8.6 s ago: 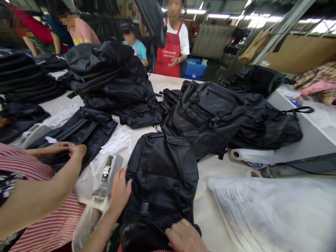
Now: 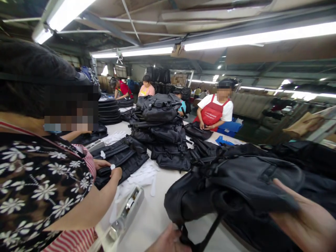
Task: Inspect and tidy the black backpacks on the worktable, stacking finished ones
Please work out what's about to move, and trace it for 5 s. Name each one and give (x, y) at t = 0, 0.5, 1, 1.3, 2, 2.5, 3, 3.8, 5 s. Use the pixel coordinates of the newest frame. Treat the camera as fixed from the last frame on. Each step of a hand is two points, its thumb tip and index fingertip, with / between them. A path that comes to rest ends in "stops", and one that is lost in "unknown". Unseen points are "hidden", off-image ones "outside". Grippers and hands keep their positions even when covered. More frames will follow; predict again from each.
black backpack with buckle straps: (236, 196) (211, 233) (184, 237) (188, 239) (191, 244) outside (186, 251) (190, 244) (188, 249)
left hand: (174, 229)/(187, 237) (167, 193)/(167, 186) (172, 199)/(169, 199) (163, 212)/(165, 197) (158, 222)/(159, 206) (153, 245)/(159, 227) outside/(144, 243) outside outside

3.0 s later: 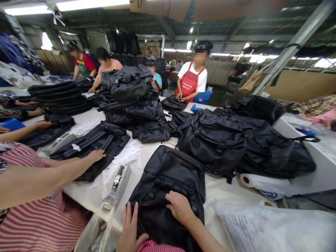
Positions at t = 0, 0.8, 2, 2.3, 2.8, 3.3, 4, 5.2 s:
black backpack with buckle straps: (169, 197) (170, 191) (169, 194) (170, 194) (169, 191) (168, 189) (168, 193) (166, 200)
left hand: (141, 232)/(136, 204) (167, 230)/(172, 230) (154, 209)/(154, 211) (152, 218)/(155, 212) (151, 212)/(149, 212) (149, 209)/(148, 209) (150, 208)/(146, 211) (177, 229)/(183, 212)
right hand: (169, 207)/(167, 204) (175, 227)/(172, 231) (162, 183)/(161, 181) (157, 187)/(160, 183) (161, 180)/(161, 180) (166, 165)/(166, 165) (174, 165)/(176, 166) (190, 194)/(187, 192)

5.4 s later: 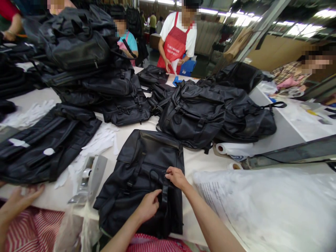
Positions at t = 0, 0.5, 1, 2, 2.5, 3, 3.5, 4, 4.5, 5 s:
black backpack with buckle straps: (145, 184) (146, 185) (147, 184) (145, 180) (141, 179) (144, 184) (146, 188) (142, 185) (141, 189) (143, 190)
left hand: (157, 204)/(163, 192) (157, 209)/(161, 194) (155, 210)/(160, 194) (126, 202)/(130, 190) (128, 183)/(131, 178) (131, 190)/(128, 197) (132, 204)/(130, 210) (135, 192)/(141, 182) (141, 181)/(144, 182) (165, 199)/(164, 200)
right hand: (168, 175)/(167, 174) (174, 154)/(173, 155) (167, 150)/(165, 148) (141, 148)/(140, 149) (134, 147)/(136, 148) (141, 155)/(141, 155) (138, 163)/(140, 159) (169, 161)/(167, 160) (172, 204)/(180, 190) (171, 174)/(170, 164)

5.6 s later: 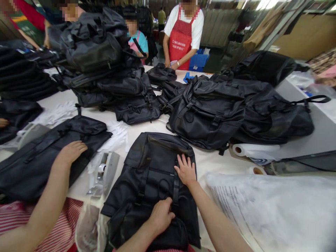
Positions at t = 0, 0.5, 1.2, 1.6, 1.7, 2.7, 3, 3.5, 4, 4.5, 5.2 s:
black backpack with buckle straps: (155, 189) (154, 189) (151, 188) (150, 188) (150, 188) (151, 189) (150, 187) stops
left hand: (171, 214)/(173, 209) (130, 209)/(133, 198) (131, 216)/(135, 205) (131, 219)/(135, 211) (132, 215)/(136, 216) (137, 208)/(138, 209) (136, 209)/(137, 211) (136, 205)/(138, 212) (139, 200)/(138, 208) (138, 203)/(134, 213) (144, 184)/(146, 172)
right hand: (177, 165)/(178, 155) (143, 191)/(143, 193) (136, 192)/(139, 191) (139, 190)/(142, 194) (139, 193)/(145, 194) (143, 165)/(146, 168) (149, 163)/(150, 168) (150, 155)/(152, 161) unknown

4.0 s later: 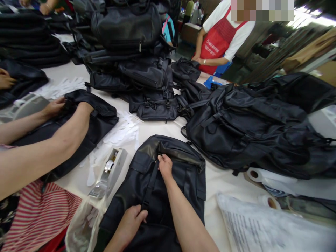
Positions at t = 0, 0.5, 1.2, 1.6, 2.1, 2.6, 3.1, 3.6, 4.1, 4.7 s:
black backpack with buckle straps: (160, 194) (162, 193) (164, 197) (164, 199) (165, 204) (163, 201) (164, 196) (163, 199) (170, 194) (167, 183)
left hand: (147, 211)/(145, 220) (149, 217)/(142, 227) (158, 195)/(161, 180) (154, 198)/(157, 184) (139, 229)/(142, 219) outside/(144, 237) (150, 214)/(157, 202) (136, 206)/(140, 190) (137, 183)/(132, 167) (145, 217)/(154, 201)

